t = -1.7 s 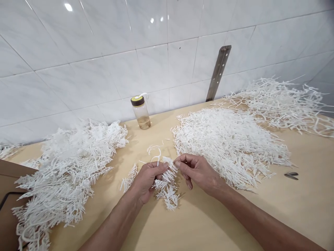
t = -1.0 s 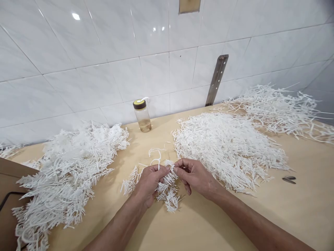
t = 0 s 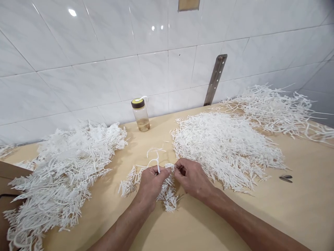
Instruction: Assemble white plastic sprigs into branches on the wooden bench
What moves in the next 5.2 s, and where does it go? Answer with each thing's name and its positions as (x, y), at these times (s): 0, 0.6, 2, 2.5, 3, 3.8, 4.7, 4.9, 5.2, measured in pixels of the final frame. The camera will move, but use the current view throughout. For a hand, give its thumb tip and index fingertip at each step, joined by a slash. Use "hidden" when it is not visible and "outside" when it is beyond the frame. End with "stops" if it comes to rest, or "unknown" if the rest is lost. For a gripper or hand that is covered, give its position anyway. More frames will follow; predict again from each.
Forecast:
left hand: (172, 168)/(167, 176) (168, 165)/(164, 176) (170, 165)/(163, 176) (169, 166)/(165, 175) (170, 169)/(164, 180) (167, 164)/(164, 175) (167, 166)/(166, 175) (167, 167)/(167, 175) (168, 169)/(168, 177)
right hand: (177, 170)/(178, 174) (183, 160)/(184, 163) (172, 168)/(171, 172) (171, 170)/(173, 176) (184, 162)/(183, 169) (189, 152)/(192, 154) (170, 170)/(171, 175) (170, 173)/(170, 177) (172, 173)/(173, 178)

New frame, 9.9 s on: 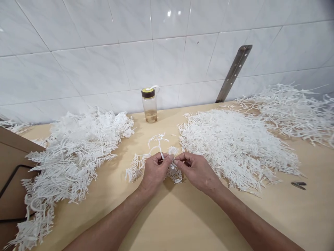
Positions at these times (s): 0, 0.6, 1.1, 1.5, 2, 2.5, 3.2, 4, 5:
white plastic branch with sprigs: (166, 162) (164, 161) (162, 158) (162, 159) (163, 159) (158, 155) (161, 156) (161, 154) (167, 155)
left hand: (175, 155)/(172, 163) (175, 153)/(170, 163) (172, 153)/(169, 161) (172, 152)/(168, 160) (173, 152)/(169, 161) (170, 148)/(165, 159) (172, 150)/(168, 158) (171, 148)/(166, 157) (176, 152)/(169, 159)
right hand: (176, 161)/(175, 166) (177, 164)/(172, 170) (174, 165)/(173, 170) (200, 143)/(198, 138) (172, 161)/(173, 165) (170, 170)/(166, 176) (174, 159)/(173, 159) (180, 154)/(178, 158) (181, 147)/(179, 151)

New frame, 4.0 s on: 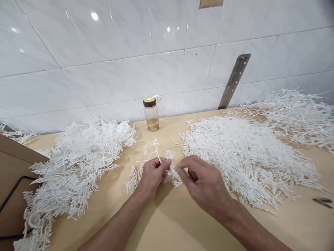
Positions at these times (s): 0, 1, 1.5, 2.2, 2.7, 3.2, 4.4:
white plastic branch with sprigs: (163, 165) (169, 166) (165, 162) (171, 163) (167, 161) (174, 162) (168, 161)
left hand: (173, 159)/(168, 169) (178, 164)/(171, 171) (173, 159)/(173, 162) (179, 166)/(178, 166) (174, 160)/(172, 167) (186, 177)/(179, 180) (180, 168)/(177, 171)
right hand: (183, 167)/(180, 171) (183, 158)/(182, 162) (187, 161)/(180, 158) (183, 162)/(182, 163) (181, 160)/(182, 161) (182, 156)/(184, 158) (179, 162)/(181, 166)

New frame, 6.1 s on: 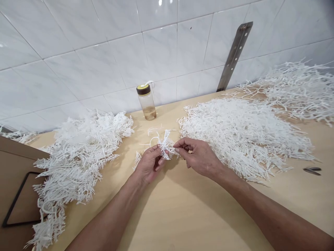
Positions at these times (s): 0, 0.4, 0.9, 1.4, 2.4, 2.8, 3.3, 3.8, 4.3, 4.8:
left hand: (168, 147)/(164, 151) (169, 148)/(167, 151) (171, 147)/(166, 151) (176, 150)/(171, 156) (174, 153)/(172, 157) (168, 155)/(169, 158) (171, 156)/(172, 160) (172, 157)/(172, 162) (175, 156)/(173, 162) (177, 158)/(173, 166)
right hand: (177, 148)/(175, 149) (178, 148)/(176, 149) (181, 148)/(179, 147) (176, 150)/(179, 153) (178, 150)/(177, 153) (173, 155)/(177, 160) (179, 156)/(181, 160) (183, 157)/(184, 163) (181, 154)/(180, 158) (181, 153)/(182, 160)

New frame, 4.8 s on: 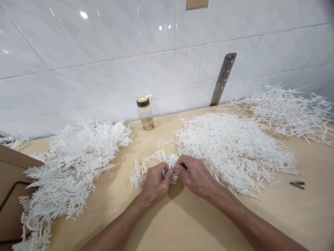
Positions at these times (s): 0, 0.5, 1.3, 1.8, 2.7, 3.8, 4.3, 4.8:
left hand: (173, 169)/(169, 177) (171, 165)/(168, 174) (169, 165)/(167, 172) (169, 168)/(170, 172) (172, 169)/(167, 176) (170, 160)/(166, 168) (165, 159)/(161, 163) (167, 166)/(167, 170)
right hand: (177, 165)/(178, 171) (189, 153)/(190, 156) (204, 143)/(204, 141) (174, 169)/(175, 174) (198, 151)/(196, 156) (171, 168)/(170, 167) (174, 167)/(173, 171) (168, 168)/(174, 170)

